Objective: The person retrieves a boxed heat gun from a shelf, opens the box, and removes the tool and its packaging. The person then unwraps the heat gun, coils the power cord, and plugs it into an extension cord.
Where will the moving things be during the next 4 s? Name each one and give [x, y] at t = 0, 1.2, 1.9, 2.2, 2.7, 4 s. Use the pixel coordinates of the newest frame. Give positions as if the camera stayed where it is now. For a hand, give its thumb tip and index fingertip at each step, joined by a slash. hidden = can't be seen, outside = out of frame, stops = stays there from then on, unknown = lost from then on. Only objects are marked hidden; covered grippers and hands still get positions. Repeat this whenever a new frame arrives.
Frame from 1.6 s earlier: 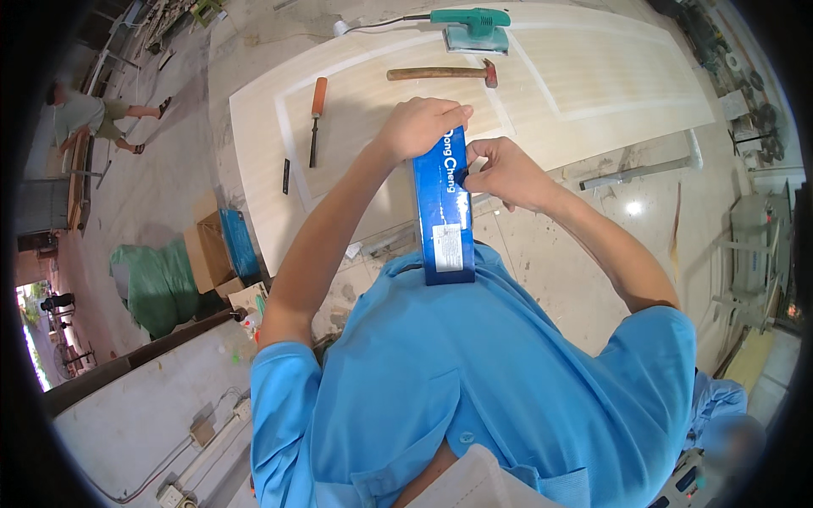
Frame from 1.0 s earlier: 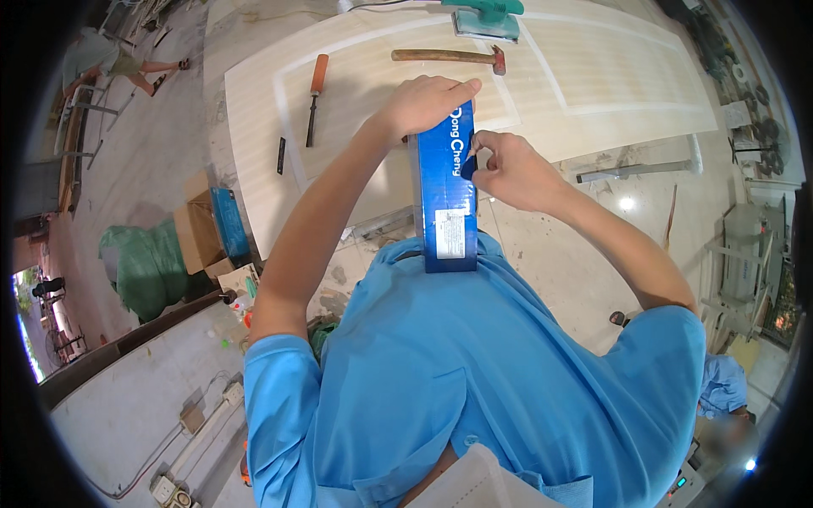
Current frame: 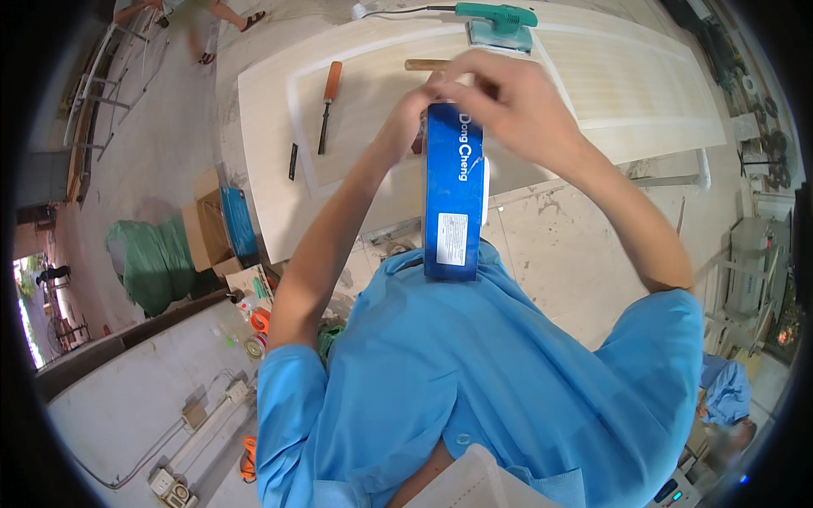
blue DongCheng cardboard box: [453, 188] [413, 195] [436, 193] [434, 193] [423, 186] [439, 178]
brown cardboard insert: hidden [420, 192] [430, 201] [427, 208] [445, 174] hidden
left hand: [451, 101]/[451, 88] [358, 197]/[357, 135] [381, 207]/[407, 180] [384, 205]/[392, 186] [423, 205]/[418, 182] [423, 216]/[422, 190]
right hand: [457, 100]/[459, 95] [469, 215]/[468, 194] [455, 186]/[456, 183] [454, 182]/[454, 181] [453, 148]/[446, 144] [483, 112]/[469, 99]

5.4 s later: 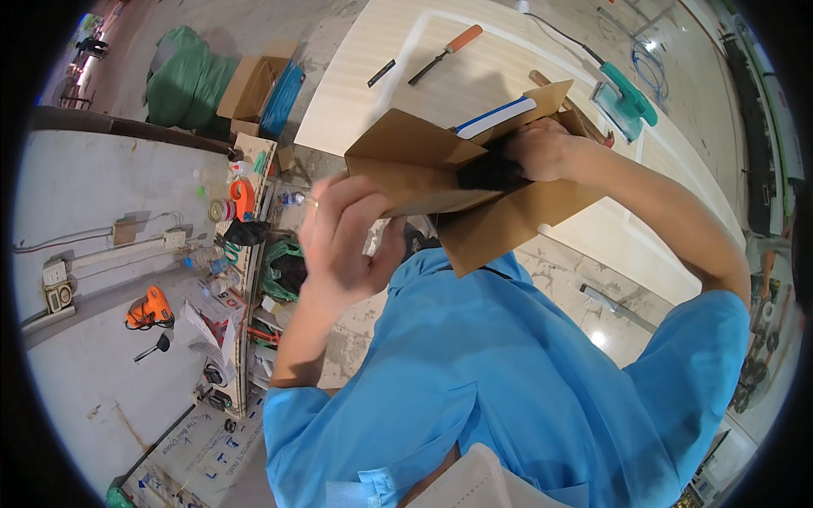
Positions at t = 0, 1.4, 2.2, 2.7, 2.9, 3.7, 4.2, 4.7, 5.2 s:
blue DongCheng cardboard box: [495, 184] [437, 275] [423, 309] [371, 356] [350, 362] [359, 363] [357, 431] [340, 402] [403, 367]
blue heat gun with black cord: [493, 168] hidden hidden hidden hidden [320, 470] [271, 420] [286, 310] [298, 274]
clear plastic bag: hidden hidden hidden hidden hidden [323, 474] [287, 425] [289, 318] [299, 281]
brown cardboard insert: [426, 184] [521, 246] [495, 188] [457, 182] [468, 149] hidden hidden [368, 269] [335, 281]
flat wide metal nozzle: hidden hidden hidden [406, 367] [405, 355] [387, 380] [357, 452] [376, 445] [418, 418]
small round metal nozzle: hidden hidden hidden hidden hidden [348, 477] [259, 418] [235, 302] [260, 287]
left hand: [384, 219]/[382, 195] [411, 164]/[427, 184] [395, 255]/[424, 253] [372, 304]/[402, 295] [362, 307]/[392, 296] [346, 330]/[375, 317] [366, 375]/[393, 357] [351, 355]/[375, 346] [365, 342]/[385, 336]
right hand: [525, 169]/[517, 162] [471, 245]/[455, 234] [413, 333]/[392, 329] [361, 399]/[354, 392] [339, 444]/[327, 435] [298, 507]/[267, 505] [266, 460]/[213, 450] [287, 305]/[271, 272] [310, 250]/[303, 231]

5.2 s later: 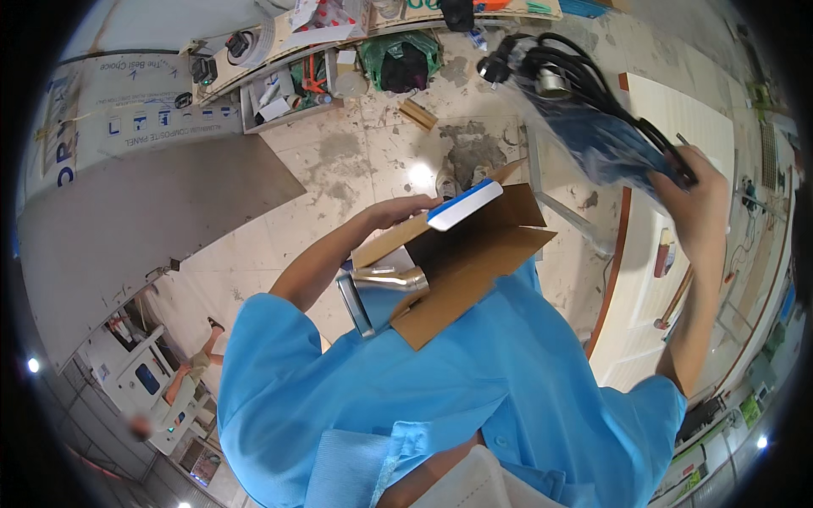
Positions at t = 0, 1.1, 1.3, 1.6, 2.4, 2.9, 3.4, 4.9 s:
blue DongCheng cardboard box: [451, 254] [538, 258] [520, 246] [338, 175] [260, 21] [248, 32] stops
blue heat gun with black cord: [603, 142] [449, 151] [452, 149] [480, 122] [421, 112] [363, 87] [365, 85] [315, 226]
clear plastic bag: [591, 142] [441, 156] [444, 152] [472, 126] [416, 106] [360, 75] [368, 73] [319, 222]
small round metal nozzle: [550, 83] hidden hidden hidden hidden hidden hidden [448, 148]
left hand: [434, 194]/[443, 209] [508, 313]/[522, 249] [470, 249]/[485, 224] [287, 207]/[292, 191] [245, 45]/[243, 44] [283, 61]/[283, 59] [337, 105]/[360, 97] [299, 235]/[303, 226]
right hand: [663, 178]/[670, 165] [488, 173]/[495, 162] [487, 160]/[495, 152] [503, 132]/[511, 131] [442, 138]/[449, 141] [401, 115]/[406, 111] [401, 129]/[406, 125] [447, 156]/[451, 147]

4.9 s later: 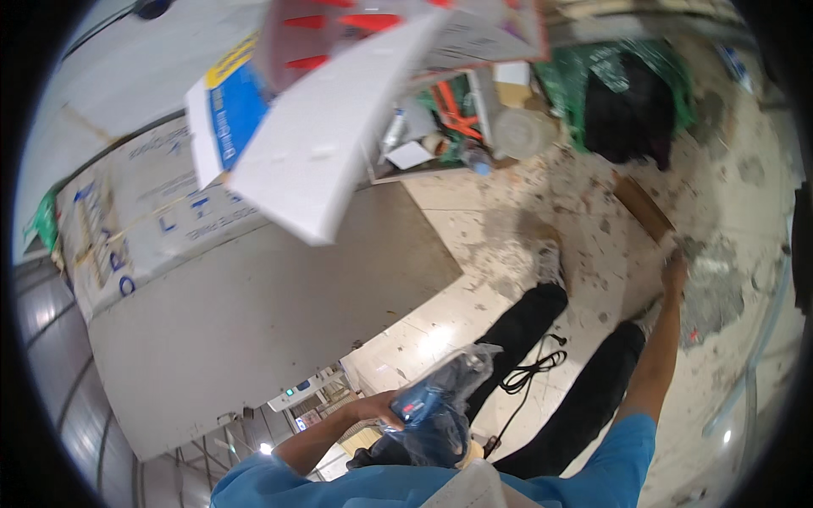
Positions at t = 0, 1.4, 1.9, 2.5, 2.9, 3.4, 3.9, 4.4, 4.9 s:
blue heat gun with black cord: [434, 406] [383, 409] [335, 416] outside hidden hidden hidden hidden outside
clear plastic bag: [442, 400] [383, 401] [334, 409] outside hidden hidden hidden hidden outside
left hand: [401, 431]/[420, 395] [363, 440]/[395, 393] [315, 443]/[345, 386] outside unknown
right hand: [666, 262]/[674, 246] [231, 58]/[238, 52] [210, 349]/[243, 320] unknown

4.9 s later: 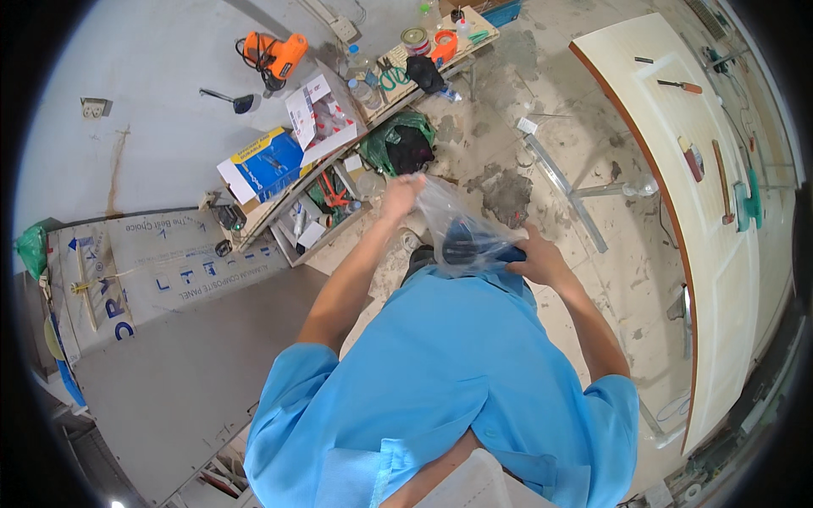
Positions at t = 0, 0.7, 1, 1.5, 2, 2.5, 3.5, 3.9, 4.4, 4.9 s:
blue heat gun with black cord: [473, 245] [571, 180] [589, 149] [516, 54] outside hidden outside outside outside hidden
clear plastic bag: [455, 222] [380, 185] [342, 239] hidden hidden hidden hidden hidden hidden hidden
left hand: [419, 179]/[413, 191] [354, 221]/[354, 219] [350, 250]/[344, 246] [550, 96]/[551, 86] outside unknown
right hand: [510, 272]/[510, 247] [588, 240]/[577, 221] [596, 217]/[578, 201] [544, 130]/[548, 97] [514, 67]/[479, 94] outside outside outside unknown

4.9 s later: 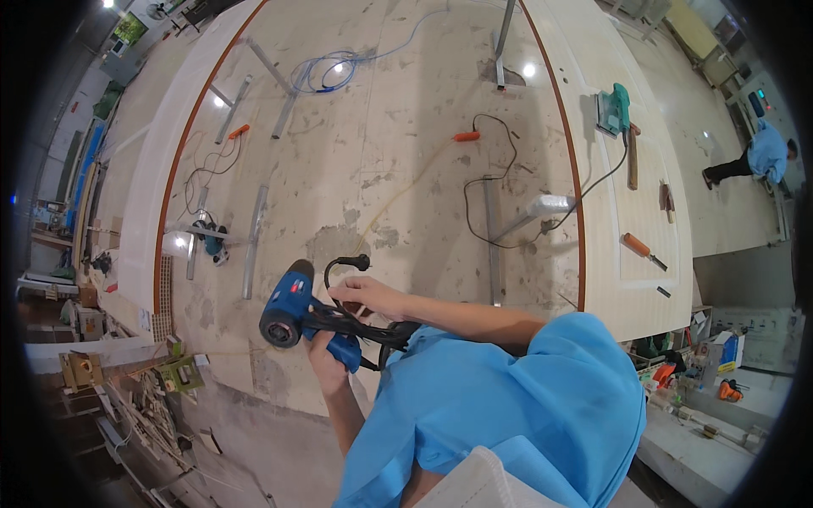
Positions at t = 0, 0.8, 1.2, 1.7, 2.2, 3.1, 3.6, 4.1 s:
blue heat gun with black cord: [299, 311] [219, 218] [216, 213] [212, 195] [211, 193] [221, 200] stops
left hand: [330, 328]/[323, 310] [243, 215]/[246, 214] [233, 204]/[236, 207] [225, 190]/[242, 181] [236, 184]/[237, 186] [247, 196]/[245, 197] stops
right hand: [330, 291]/[345, 301] [275, 201]/[276, 211] [264, 207]/[267, 205] [255, 193]/[259, 207] [264, 197]/[260, 192] [259, 199]/[273, 202] [262, 184]/[276, 194] [270, 182]/[279, 197]

